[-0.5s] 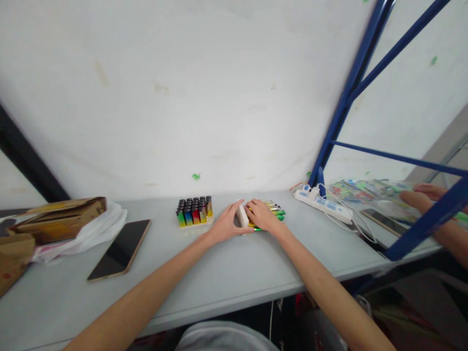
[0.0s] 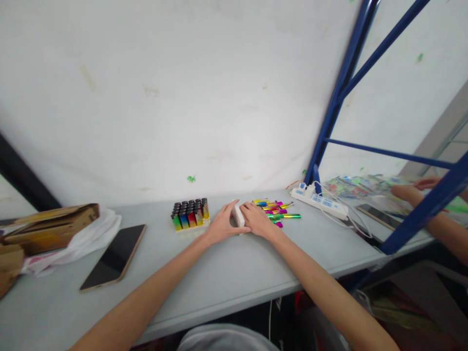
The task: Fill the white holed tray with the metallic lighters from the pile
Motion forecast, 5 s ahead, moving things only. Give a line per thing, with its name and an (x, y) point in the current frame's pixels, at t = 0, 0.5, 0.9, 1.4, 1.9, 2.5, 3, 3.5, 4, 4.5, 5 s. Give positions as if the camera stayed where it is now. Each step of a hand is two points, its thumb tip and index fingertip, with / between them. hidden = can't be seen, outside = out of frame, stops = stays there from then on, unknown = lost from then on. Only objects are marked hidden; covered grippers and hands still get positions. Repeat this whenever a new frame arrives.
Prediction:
white holed tray: (238, 216) (238, 217) (231, 216) (229, 217) (226, 204) (230, 204) (239, 199) stops
white holed tray: (192, 228) (192, 228) (192, 228) (192, 228) (192, 228) (192, 228) (192, 228) (192, 228) (195, 226) (213, 241) (219, 228)
bunch of metallic lighters: (190, 214) (190, 214) (190, 214) (190, 214) (190, 214) (190, 214) (190, 214) (190, 214) (193, 213) (207, 223) (223, 216)
left hand: (249, 231)/(240, 200) (248, 231)/(239, 201) (242, 230)/(235, 201) (237, 229)/(232, 202) (229, 210)/(227, 196) (232, 211)/(231, 208) (237, 207)/(241, 207) (232, 205)/(230, 188) (194, 224)/(190, 207) (207, 242)/(207, 210) (226, 239)/(211, 204)
right hand: (241, 216)/(239, 213) (241, 218)/(238, 212) (245, 214)/(241, 211) (244, 220)/(239, 216) (251, 207)/(250, 203) (251, 206)/(250, 207) (253, 206)/(252, 205) (253, 206)/(252, 203) (246, 206)/(243, 206) (191, 232)/(197, 215) (211, 199)/(220, 202)

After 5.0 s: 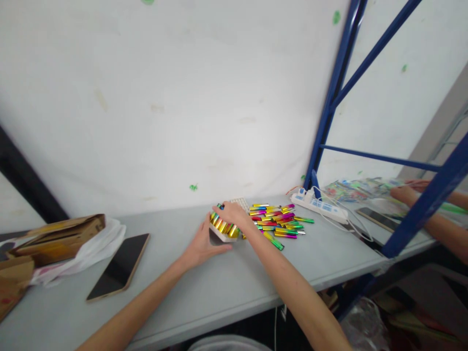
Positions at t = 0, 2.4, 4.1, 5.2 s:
white holed tray: (221, 235) (233, 221) hidden hidden
bunch of metallic lighters: (225, 223) (246, 219) (249, 222) (248, 224)
left hand: (228, 246)/(213, 211) (244, 238)/(233, 202) unknown
right hand: (213, 206)/(222, 210) (262, 209)/(266, 211) (249, 205)/(246, 207) (246, 210)/(243, 210)

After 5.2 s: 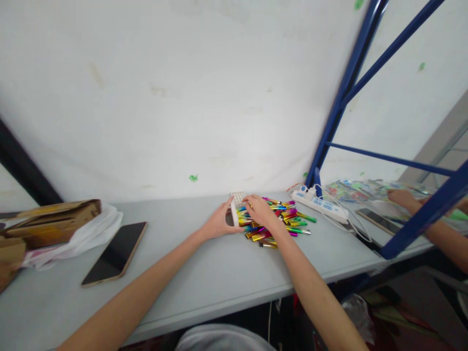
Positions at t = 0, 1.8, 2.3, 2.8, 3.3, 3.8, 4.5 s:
white holed tray: (239, 197) (239, 197) (239, 197) (239, 197) (239, 197) (243, 198) (203, 245)
white holed tray: hidden (216, 211) (210, 205) (208, 201) stops
bunch of metallic lighters: (249, 217) (253, 230) hidden hidden hidden hidden hidden
right hand: (246, 204)/(243, 204) (238, 218)/(236, 220) (241, 208)/(239, 211) (261, 194)/(258, 198) (264, 192)/(261, 195) (266, 191)/(263, 194) (282, 211)/(279, 210)

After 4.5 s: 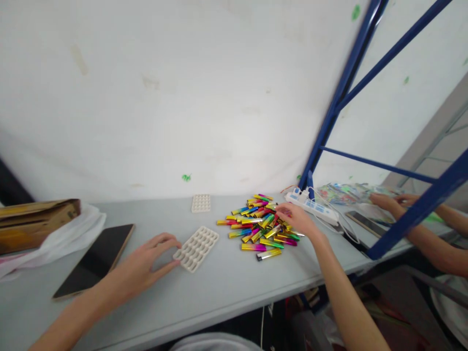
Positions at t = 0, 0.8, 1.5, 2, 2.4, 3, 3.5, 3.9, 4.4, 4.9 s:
white holed tray: (196, 249) (222, 240) (229, 241) (230, 242) (229, 241) (229, 242) (228, 242) (230, 246) (225, 240) (226, 242)
green and gold metallic lighter: hidden (295, 223) (242, 211) (240, 222) (241, 221) (243, 221) (222, 229) (219, 230) (210, 229) (210, 229)
left hand: (178, 259)/(182, 251) (209, 254)/(217, 230) (218, 256)/(215, 236) (219, 256)/(217, 236) (219, 257)/(215, 234) (217, 259)/(214, 236) (218, 257)/(216, 234) (218, 257)/(217, 235) (212, 254)/(206, 240) (213, 254)/(204, 242)
right hand: (277, 213)/(274, 212) (295, 227)/(291, 223) (246, 197)/(243, 201) (232, 212)/(241, 226) (236, 212)/(244, 225) (236, 212)/(242, 225) (221, 221)/(231, 231) (219, 227)/(226, 232) (238, 223)/(237, 222) (254, 234)/(252, 231)

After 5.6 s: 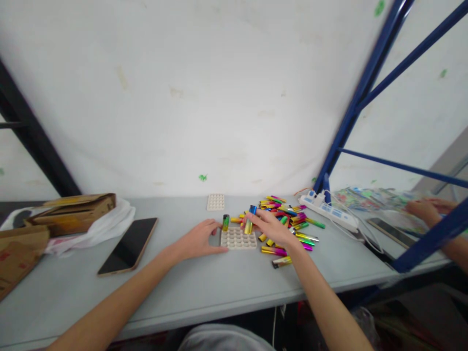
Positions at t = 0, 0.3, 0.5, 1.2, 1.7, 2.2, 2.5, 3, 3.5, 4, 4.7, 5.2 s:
blue and gold metallic lighter: (250, 219) (250, 220) (251, 217) (255, 218) (253, 219) (248, 218) (241, 221) (236, 226) (231, 227) stops
gold metallic lighter: hidden hidden hidden hidden hidden hidden hidden hidden hidden (274, 226) (275, 219) (258, 216)
right hand: (245, 214)/(244, 224) (245, 215)/(242, 218) (245, 212)/(242, 219) (245, 213)/(253, 226) (243, 213)/(252, 227) (239, 215)/(245, 222) (235, 219)/(243, 228) (229, 228)/(234, 233) (226, 229)/(234, 232) (273, 229)/(271, 232) (276, 223)/(277, 221) (258, 204)/(255, 213)

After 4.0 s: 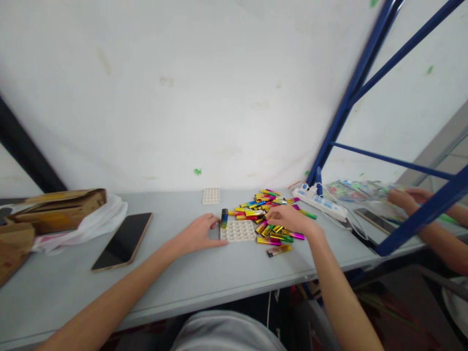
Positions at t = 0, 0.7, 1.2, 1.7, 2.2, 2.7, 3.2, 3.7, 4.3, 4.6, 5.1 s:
gold metallic lighter: (269, 218) (270, 212) (254, 209) (251, 212) (248, 215) (247, 214) (232, 225) (224, 225) stops
right hand: (268, 222)/(266, 225) (271, 216)/(271, 214) (253, 197)/(251, 206) unknown

